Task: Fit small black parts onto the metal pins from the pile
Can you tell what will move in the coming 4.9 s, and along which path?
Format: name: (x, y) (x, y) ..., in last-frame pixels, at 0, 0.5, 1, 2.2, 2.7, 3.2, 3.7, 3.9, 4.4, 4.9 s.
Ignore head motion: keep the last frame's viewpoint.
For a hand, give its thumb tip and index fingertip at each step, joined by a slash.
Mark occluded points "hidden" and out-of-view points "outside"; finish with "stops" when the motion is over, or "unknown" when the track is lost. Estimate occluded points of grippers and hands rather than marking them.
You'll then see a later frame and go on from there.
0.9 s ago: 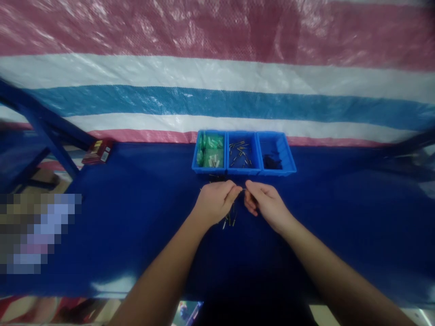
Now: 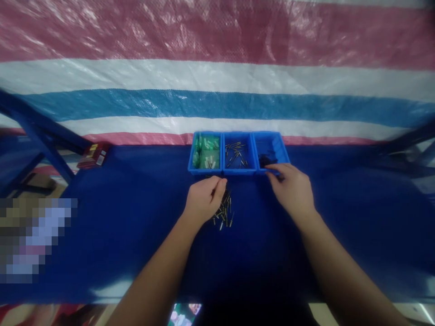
pile of metal pins: (224, 209) (224, 209) (224, 209) (217, 202) (211, 196) (213, 195) (216, 195) (234, 201) stops
metal pin with black part: hidden hidden hidden hidden hidden hidden hidden (223, 186) (232, 183) (231, 184)
left hand: (224, 181)/(224, 190) (223, 182)/(223, 189) (223, 182)/(223, 190) (214, 178)/(216, 186) (204, 175)/(207, 183) (204, 175)/(207, 181) (207, 175)/(210, 183) (215, 178)/(215, 186) (225, 186)/(225, 182) (225, 185)/(225, 186)
right hand: (271, 173)/(267, 167) (277, 168)/(271, 162) (263, 174)/(264, 166) (212, 228)/(206, 214) (201, 223)/(195, 201) (206, 198)/(206, 196) (220, 201)/(217, 201) (226, 187)/(223, 186) (239, 182)/(240, 181) (235, 188)/(235, 183)

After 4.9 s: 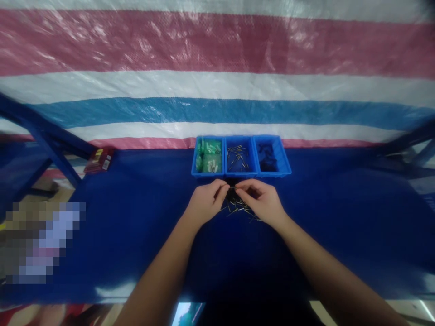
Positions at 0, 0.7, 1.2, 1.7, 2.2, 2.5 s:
metal pin with black part: (232, 187) (235, 187) (235, 187) (236, 188) (236, 190) (247, 182)
left hand: (227, 188)/(227, 189) (230, 191)/(230, 186) (231, 192)/(232, 190) (236, 197)/(234, 191) (232, 191)/(232, 193) (232, 192)/(232, 196)
right hand: (237, 191)/(237, 187) (238, 190)/(237, 186) (239, 191)/(236, 186) (239, 190)/(237, 187) (238, 191)/(239, 200) (253, 174)/(251, 195)

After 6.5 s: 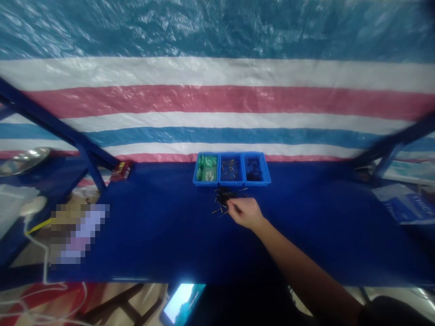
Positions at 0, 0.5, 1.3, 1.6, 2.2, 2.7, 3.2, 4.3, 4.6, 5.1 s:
right hand: (230, 204)/(228, 205) (229, 202)/(236, 213) (228, 200)/(233, 210) (230, 197)/(232, 205) (242, 197)/(238, 193) (247, 194)/(243, 192) (247, 198)/(241, 195) (238, 201)/(234, 200) (235, 200)/(232, 201) (235, 198)/(235, 200)

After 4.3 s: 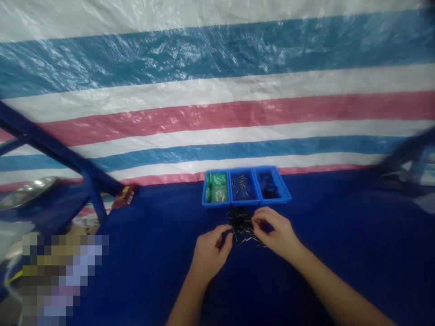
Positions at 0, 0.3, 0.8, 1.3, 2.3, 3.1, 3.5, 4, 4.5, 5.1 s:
left hand: (229, 235)/(231, 228) (236, 235)/(237, 225) (240, 220)/(240, 215) (241, 225)/(243, 218) (239, 222)/(240, 217) (239, 222)/(240, 217) (238, 223)/(239, 219) (238, 222)/(239, 222) stops
right hand: (256, 223)/(252, 222) (254, 223)/(251, 224) (253, 220)/(253, 223) (250, 225)/(249, 226) (249, 220)/(246, 217) (248, 220)/(245, 216) (248, 221)/(245, 217) (248, 222)/(244, 219) stops

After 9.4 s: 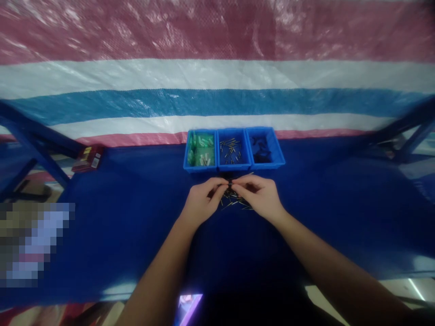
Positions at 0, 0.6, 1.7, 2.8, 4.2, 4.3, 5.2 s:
metal pin with black part: hidden hidden hidden (239, 179) (233, 186) stops
left hand: (225, 188)/(227, 183) (227, 189)/(226, 192) (227, 191)/(227, 196) (222, 186)/(224, 191) (227, 191)/(230, 186) stops
right hand: (233, 187)/(232, 183) (232, 192)/(227, 190) (234, 184)/(237, 200) (244, 183)/(237, 178) (238, 189)/(234, 182) (238, 189)/(233, 181) (235, 191)/(230, 181)

